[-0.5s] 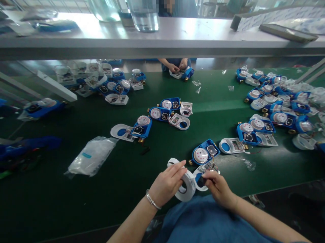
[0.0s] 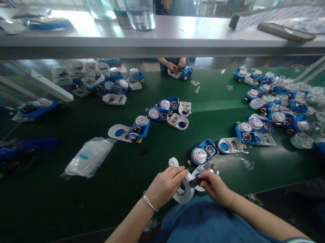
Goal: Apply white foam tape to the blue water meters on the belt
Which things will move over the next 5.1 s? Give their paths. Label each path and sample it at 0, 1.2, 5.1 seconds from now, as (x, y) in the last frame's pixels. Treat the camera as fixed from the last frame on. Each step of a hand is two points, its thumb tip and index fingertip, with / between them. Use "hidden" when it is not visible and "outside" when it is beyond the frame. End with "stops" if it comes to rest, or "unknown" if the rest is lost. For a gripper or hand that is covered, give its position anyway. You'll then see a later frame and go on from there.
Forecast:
white foam tape roll: (184, 188) (203, 173) hidden
blue water meter with white cover: (204, 153) (203, 146) (233, 112)
left hand: (180, 181)/(189, 173) (201, 168)/(204, 163) unknown
right hand: (202, 185)/(198, 180) (212, 139)/(211, 139) (138, 130)/(144, 127)

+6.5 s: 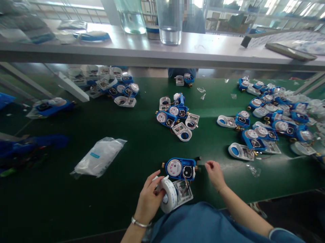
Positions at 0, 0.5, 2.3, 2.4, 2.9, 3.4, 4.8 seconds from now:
white foam tape roll: (168, 195) (177, 177) hidden hidden hidden (173, 207) (189, 196)
left hand: (162, 190)/(165, 180) (177, 172)/(177, 166) (158, 193)/(168, 189) (152, 194)/(162, 188) unknown
right hand: (207, 166)/(207, 164) (208, 159)/(205, 158) unknown

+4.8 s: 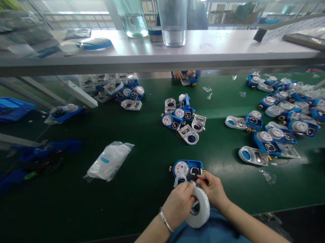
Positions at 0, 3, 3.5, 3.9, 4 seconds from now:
white foam tape roll: (198, 207) hidden (164, 186) (161, 194) (158, 194)
blue water meter with white cover: (183, 113) (190, 135) (202, 174) stops
right hand: (199, 181)/(198, 182) (196, 133)/(195, 129) (210, 165)/(206, 163) (187, 190)/(187, 190) (182, 194)/(182, 190)

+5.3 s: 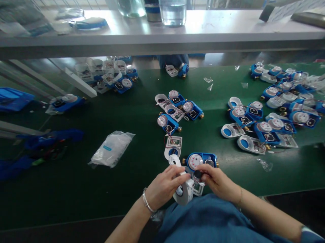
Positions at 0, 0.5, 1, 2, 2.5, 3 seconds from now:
white foam tape roll: (183, 190) (179, 184) (181, 184) (190, 189) (196, 193) (180, 185)
left hand: (180, 182)/(190, 177) (175, 175)/(182, 168) (178, 176)/(185, 170) (183, 180)/(188, 170) (199, 185)/(205, 178) (178, 177)/(186, 170)
right hand: (203, 179)/(195, 173) (202, 192)/(195, 187) (203, 189)/(200, 188) (199, 175)/(197, 173) (204, 162)/(205, 164) (210, 154)/(210, 155)

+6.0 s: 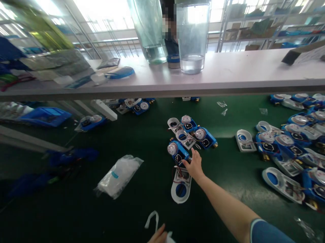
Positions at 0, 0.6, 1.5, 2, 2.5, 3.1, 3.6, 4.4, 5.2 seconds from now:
blue water meter with white cover: (178, 153) (198, 187) (222, 209) stops
right hand: (185, 160)/(191, 150) (211, 188)/(205, 186) (205, 229)/(205, 226) unknown

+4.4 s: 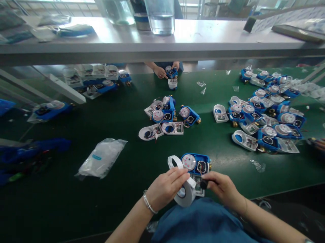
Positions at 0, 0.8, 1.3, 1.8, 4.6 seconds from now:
white foam tape roll: (185, 192) (186, 198) (184, 198) (196, 197) hidden
blue water meter with white cover: (189, 115) (189, 115) (189, 115) (189, 115) (184, 103)
left hand: (182, 184)/(189, 177) (184, 189)/(189, 180) (183, 190)/(193, 182) (188, 187)/(194, 177) unknown
right hand: (207, 185)/(201, 181) (203, 194)/(201, 189) (202, 193)/(200, 190) (201, 178)/(199, 175) (188, 117)/(189, 114)

